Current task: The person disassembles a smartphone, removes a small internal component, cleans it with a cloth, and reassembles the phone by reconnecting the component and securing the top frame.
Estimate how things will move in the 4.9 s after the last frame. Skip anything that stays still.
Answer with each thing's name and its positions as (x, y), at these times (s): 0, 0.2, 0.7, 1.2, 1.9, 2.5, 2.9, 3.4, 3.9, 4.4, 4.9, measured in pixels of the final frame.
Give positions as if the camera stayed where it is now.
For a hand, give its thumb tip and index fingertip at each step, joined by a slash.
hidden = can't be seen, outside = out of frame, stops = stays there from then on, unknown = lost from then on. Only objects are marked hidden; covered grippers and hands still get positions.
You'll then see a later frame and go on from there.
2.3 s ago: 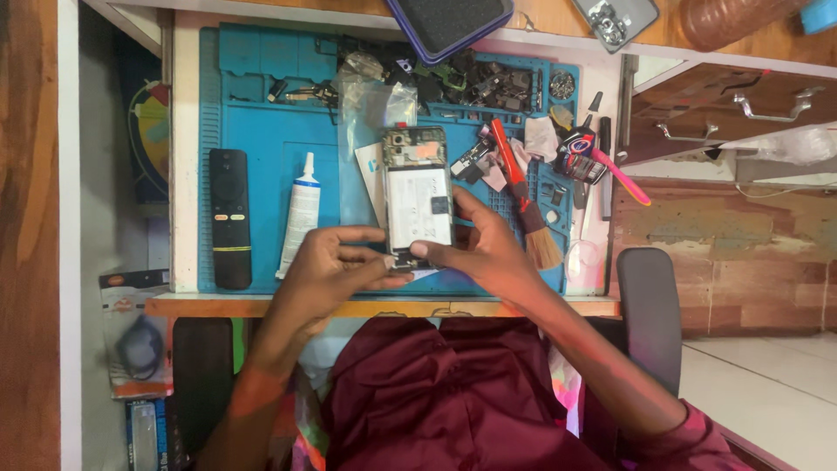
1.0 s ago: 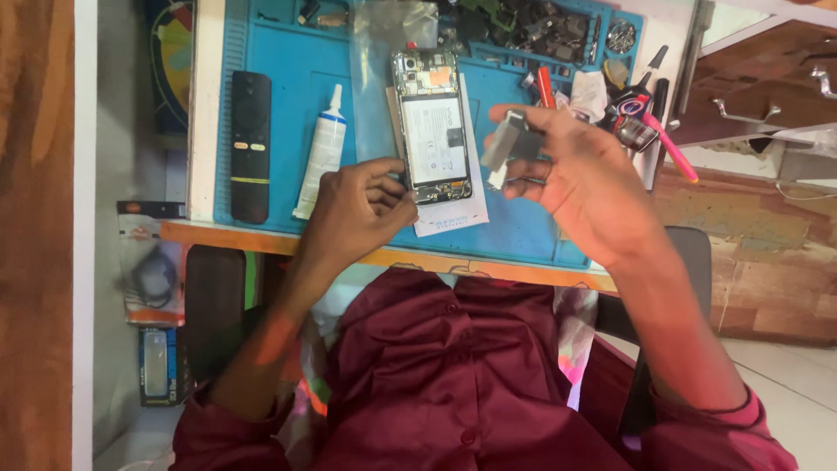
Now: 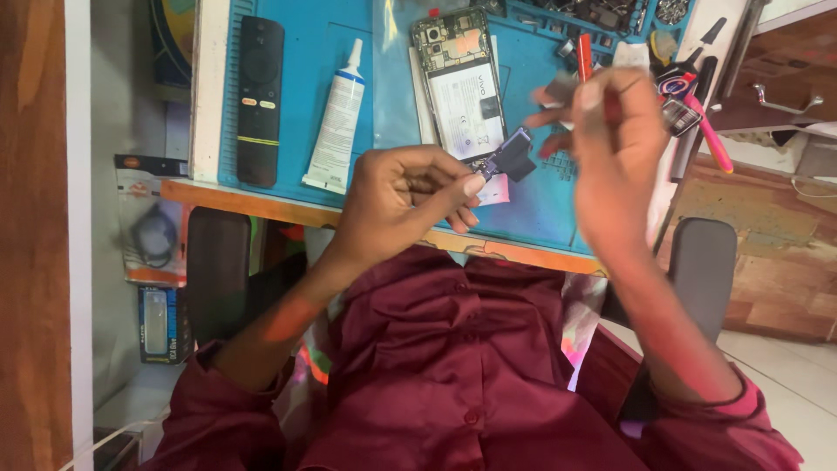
small black speaker module: (507, 156) (503, 146) (494, 148) (475, 186) (460, 188) (531, 142) (487, 177) (478, 177) (485, 177) (475, 175) (520, 210)
small gray metal shield plate: (560, 90) (547, 120) (542, 115) stops
left hand: (473, 186)/(476, 186) (457, 177)/(470, 181) (470, 191)/(476, 186) (457, 188)/(470, 165) (450, 191)/(455, 167) (456, 180)/(442, 162) (453, 171)/(441, 166) (454, 168)/(443, 160) (450, 171)/(439, 163) (442, 176)/(433, 169) (452, 187)/(463, 175)
right hand: (576, 94)/(573, 104) (553, 99)/(554, 94) (504, 164)/(520, 146) (495, 196)/(494, 185) (492, 193)/(482, 178) (563, 141)/(558, 125) (522, 179)/(518, 162) (510, 185)/(504, 169) (514, 180)/(509, 162) (513, 181)/(510, 165) (541, 186)/(527, 187)

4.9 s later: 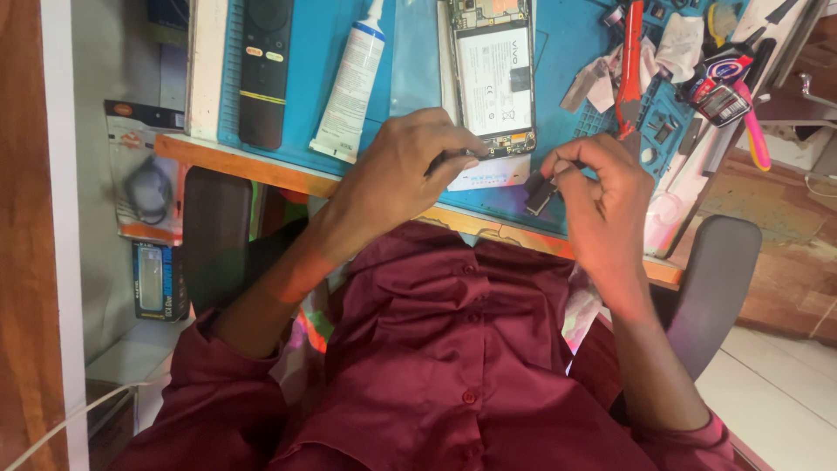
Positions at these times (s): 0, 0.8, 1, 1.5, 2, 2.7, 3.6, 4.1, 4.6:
small black speaker module: (541, 192) (529, 175) (538, 180) (510, 179) (501, 178) (496, 178) (493, 172) (483, 170) (482, 168)
left hand: (470, 162)/(483, 150) (473, 130)/(472, 118) (470, 131)/(475, 119) (468, 138)/(476, 126) (447, 139)/(436, 133) (462, 145)/(444, 142) (456, 142)/(443, 141) (457, 149)/(442, 144) (458, 149)/(443, 143)
right hand: (568, 168)/(551, 168) (550, 166)/(552, 147) (552, 150)/(544, 139) (490, 150)/(490, 139) (482, 152)/(480, 135) (477, 153)/(475, 138) (482, 156)/(480, 139) (476, 156)/(479, 140) (473, 154)/(476, 140)

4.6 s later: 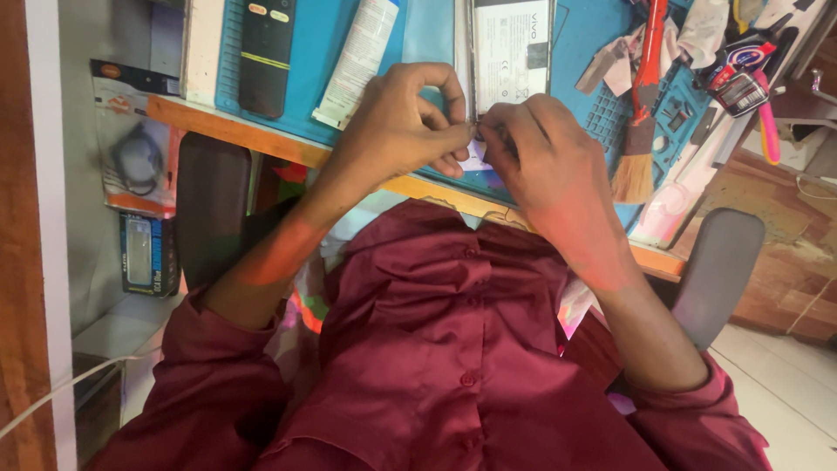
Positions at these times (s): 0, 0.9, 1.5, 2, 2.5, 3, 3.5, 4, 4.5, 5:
small black speaker module: (497, 152) (523, 130) (540, 166) (542, 174) (543, 178) (542, 174) (561, 160) (480, 66) (489, 121) (471, 96)
left hand: (472, 130)/(456, 123) (495, 133)/(503, 117) (505, 181)/(525, 125) (497, 173)/(513, 142) (512, 174)/(514, 147) (521, 187)/(521, 148) (519, 179)/(536, 163) (459, 102)/(472, 86) (475, 124)/(492, 108) (464, 118)/(484, 71)
right hand: (488, 136)/(492, 121) (552, 132)/(552, 113) (566, 161)/(574, 146) (565, 179)/(571, 174) (556, 186)/(564, 179) (546, 174)/(563, 172) (568, 160)/(583, 156) (534, 155)/(523, 133) (514, 148)/(518, 130) (509, 160)/(507, 133)

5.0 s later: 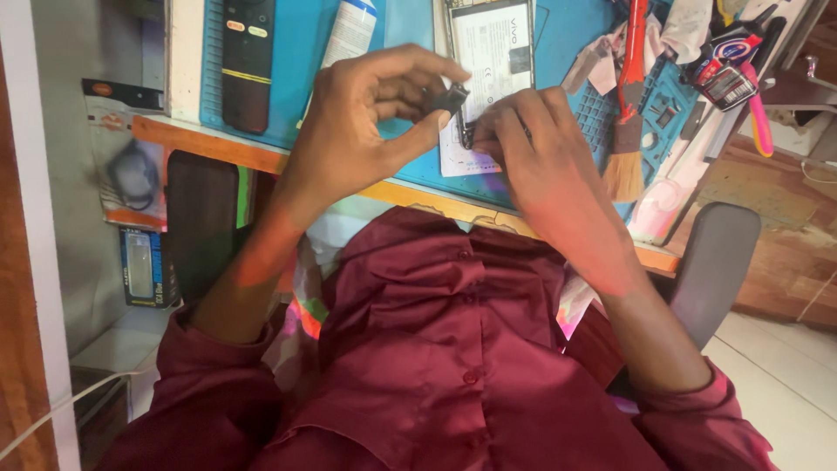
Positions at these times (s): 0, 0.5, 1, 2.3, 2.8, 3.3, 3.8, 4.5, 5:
small black speaker module: (447, 99) (455, 115) (510, 131) (516, 135) (511, 141) (520, 135) (521, 128) (505, 132) (503, 126)
left hand: (442, 121)/(458, 75) (449, 134)/(460, 94) (494, 147)/(497, 124) (508, 143)/(511, 127) (510, 147)/(512, 130) (521, 147)/(527, 115) (503, 127)/(506, 103) (479, 118)/(489, 109) (472, 110)/(485, 105)
right hand: (492, 161)/(487, 134) (472, 156)/(478, 138) (535, 127)/(546, 120) (542, 140)/(544, 127) (531, 149)/(545, 135) (539, 129)/(549, 120) (525, 144)/(542, 123) (521, 145)/(517, 138) (515, 145)/(514, 140)

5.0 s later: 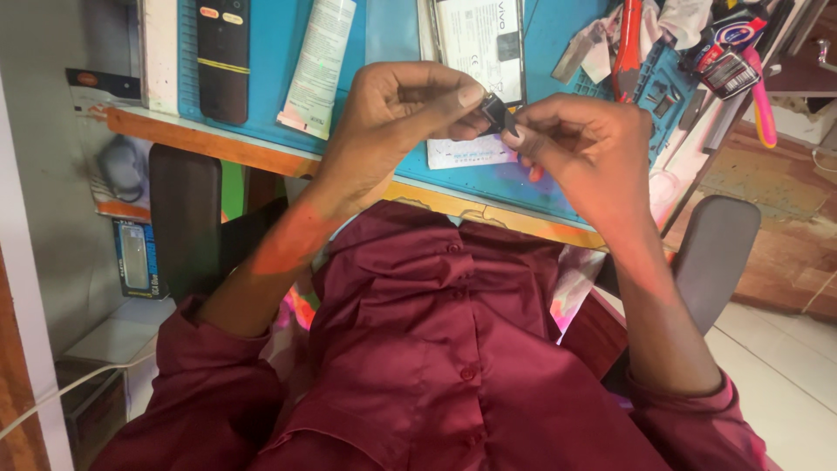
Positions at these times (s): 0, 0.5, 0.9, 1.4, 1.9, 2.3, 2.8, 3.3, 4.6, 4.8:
small black speaker module: (500, 115) (496, 114) (497, 105) (519, 95) (501, 101) (500, 103) (500, 105) (511, 104) stops
left hand: (467, 98)/(481, 92) (465, 98)/(479, 100) (460, 90)/(478, 95) (457, 88)/(477, 93) (461, 88)/(476, 98) (461, 90)/(478, 98) (462, 93)/(478, 97) (460, 93)/(478, 100) (484, 127)/(488, 125) (487, 132)/(496, 126)
right hand: (512, 134)/(511, 130) (512, 126)/(510, 124) (514, 124)/(512, 125) (534, 105)/(531, 111) (519, 114)/(519, 120) (520, 116)/(519, 120) (519, 119)/(522, 120) (536, 104)/(539, 114) (531, 106)/(532, 113) (526, 109)/(528, 114)

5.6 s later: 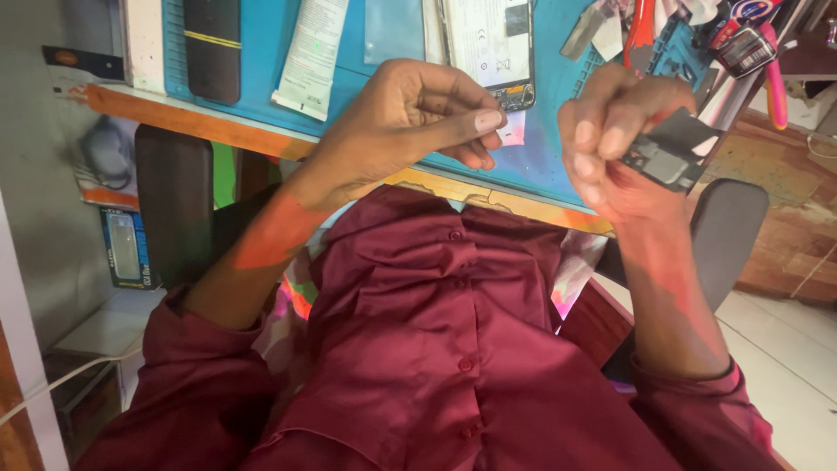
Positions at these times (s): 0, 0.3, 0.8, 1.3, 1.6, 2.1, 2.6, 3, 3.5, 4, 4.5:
small black speaker module: (667, 153) (698, 153) (530, 116) (525, 116) (521, 117) (527, 108) (522, 112) (516, 105) (514, 133) (516, 137) (517, 140)
left hand: (493, 122)/(501, 119) (492, 122)/(500, 120) (489, 119)/(500, 112) (485, 115)/(499, 103) (489, 113)/(500, 100) (487, 101)/(499, 93) (479, 86)/(492, 82) (485, 91)/(491, 79) (491, 122)/(499, 100) stops
right hand: (615, 150)/(618, 152) (643, 153)/(634, 150) (557, 114)/(554, 113) (552, 115)/(546, 116) (548, 117)/(542, 121) (557, 109)/(552, 108) (549, 116)/(546, 121) (531, 124)/(526, 131) (514, 145)/(503, 135) (515, 155)/(504, 142) (513, 163)/(504, 159)

